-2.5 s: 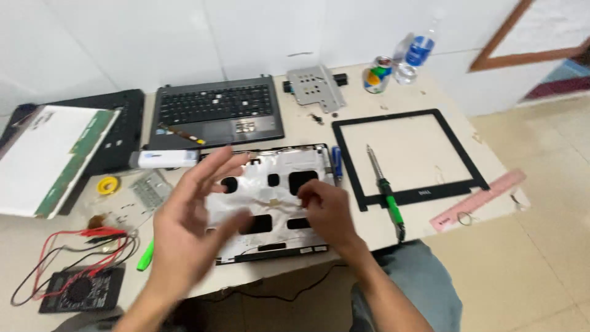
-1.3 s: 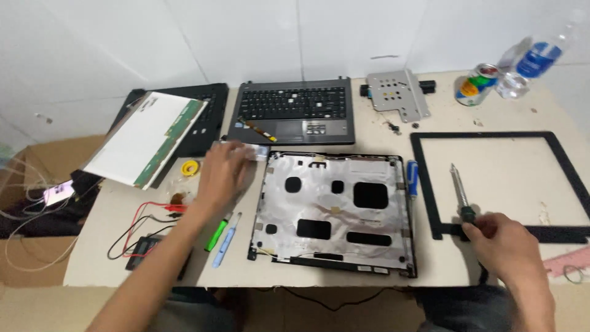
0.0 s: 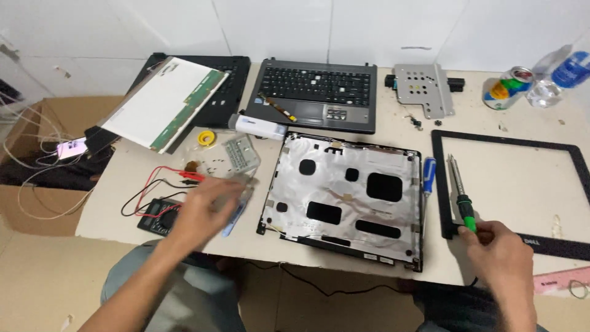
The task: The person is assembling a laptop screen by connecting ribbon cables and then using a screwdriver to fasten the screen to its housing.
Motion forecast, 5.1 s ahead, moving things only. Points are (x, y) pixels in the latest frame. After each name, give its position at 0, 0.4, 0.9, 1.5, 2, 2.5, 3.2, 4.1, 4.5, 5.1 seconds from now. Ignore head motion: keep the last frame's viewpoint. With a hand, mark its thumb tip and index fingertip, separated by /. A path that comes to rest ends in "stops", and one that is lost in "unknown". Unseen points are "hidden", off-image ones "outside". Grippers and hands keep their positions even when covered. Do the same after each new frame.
laptop LCD panel: (164, 103) (164, 103) (163, 104) (136, 86) (195, 185) (288, 295) (356, 202) (341, 192) stops
green-handled soldering iron: (466, 207) (447, 202) (465, 205) (464, 214) (462, 203) stops
left hand: (237, 197)/(244, 187) (152, 158)/(139, 147) (146, 131)/(146, 139) (120, 121)/(111, 128) (90, 257)/(98, 212) (156, 201)/(170, 206) (286, 187)/(281, 173) (286, 180)/(281, 175) (287, 182)/(278, 169) (290, 183)/(281, 167)
right hand: (464, 229)/(472, 232) (441, 223)/(454, 227) (458, 226)/(473, 231) (451, 209)/(457, 200) (360, 204)/(394, 161) (480, 327)/(488, 294) (435, 212)/(436, 225) (403, 198)/(406, 215) (403, 197)/(411, 193) (396, 199)/(410, 194)

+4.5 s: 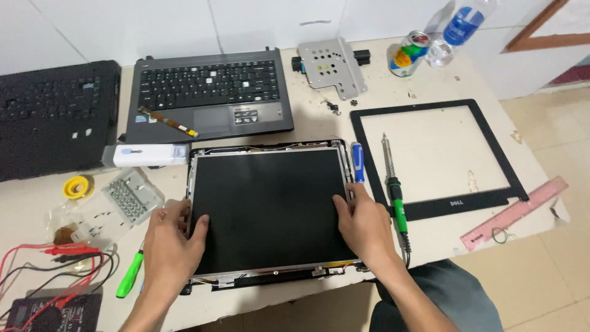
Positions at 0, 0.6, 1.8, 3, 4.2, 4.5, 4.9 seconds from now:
left hand: (204, 218)/(189, 203) (208, 217)/(193, 199) (210, 218)/(193, 200) (211, 218)/(194, 198) (318, 152)/(327, 141) (320, 148)/(327, 143) (320, 147)/(329, 144)
right hand: (337, 198)/(344, 190) (331, 204)/(343, 192) (343, 139)/(336, 137) (334, 142)/(325, 139) (343, 150)/(343, 144) (342, 147)/(344, 146) (344, 143)/(344, 142)

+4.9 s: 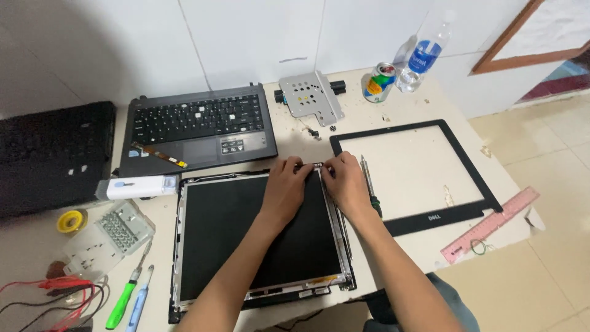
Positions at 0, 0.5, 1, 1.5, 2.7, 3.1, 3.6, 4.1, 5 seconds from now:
narrow inverter circuit board with yellow end: (159, 156) (159, 156) (159, 156) (159, 156) (159, 156) (159, 156) (159, 156) (159, 156) (256, 272)
left hand: (303, 173)/(311, 169) (303, 174)/(311, 168) (302, 174)/(311, 166) (263, 269)/(270, 250) outside/(128, 325) outside/(73, 307) outside/(50, 327) (137, 247)/(142, 240) (262, 277)/(269, 276)
right hand: (326, 168)/(326, 167) (324, 167)/(323, 165) (335, 168)/(331, 161) (335, 258)/(332, 247) (320, 284)/(315, 284) (325, 287)/(320, 277) (323, 290)/(317, 281) (317, 288)/(313, 276) (320, 287)/(319, 268)

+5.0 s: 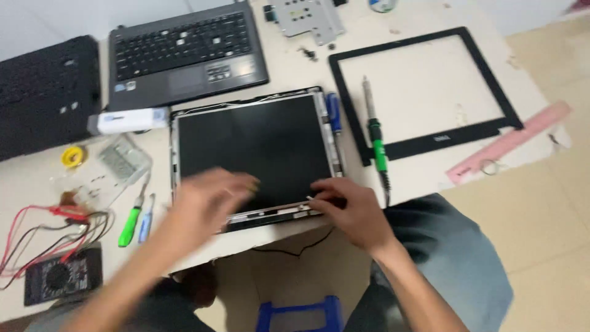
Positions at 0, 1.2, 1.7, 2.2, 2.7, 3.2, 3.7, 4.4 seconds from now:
narrow inverter circuit board with yellow end: (242, 187) (286, 219) stops
left hand: (248, 192)/(255, 191) (293, 220)/(299, 217) (291, 220)/(297, 215) (288, 222)/(297, 213) (289, 222)/(294, 216) (292, 222)/(301, 215) (294, 210)/(300, 212) (296, 214)/(295, 213)
right hand: (310, 204)/(311, 188) (309, 215)/(301, 216) (308, 216)/(302, 204) (305, 214)/(303, 211) (305, 214)/(304, 211) (305, 212)/(302, 211) (308, 210)/(303, 210) (309, 211)/(310, 210)

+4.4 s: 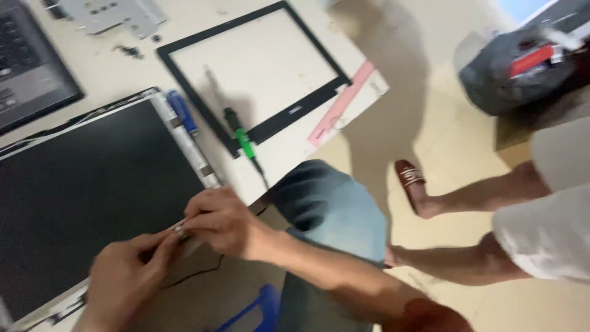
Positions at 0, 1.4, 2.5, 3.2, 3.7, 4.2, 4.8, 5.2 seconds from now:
narrow inverter circuit board with yellow end: (161, 247) (151, 248) (154, 248) (151, 247) (150, 246) (150, 246) (156, 249) (132, 263)
left hand: (176, 237)/(178, 235) (167, 241)/(178, 239) (176, 244)/(188, 240) (167, 243)/(181, 237) (168, 240)/(181, 235) (176, 236)/(187, 227) (177, 251)/(180, 231) (78, 306)/(89, 287)

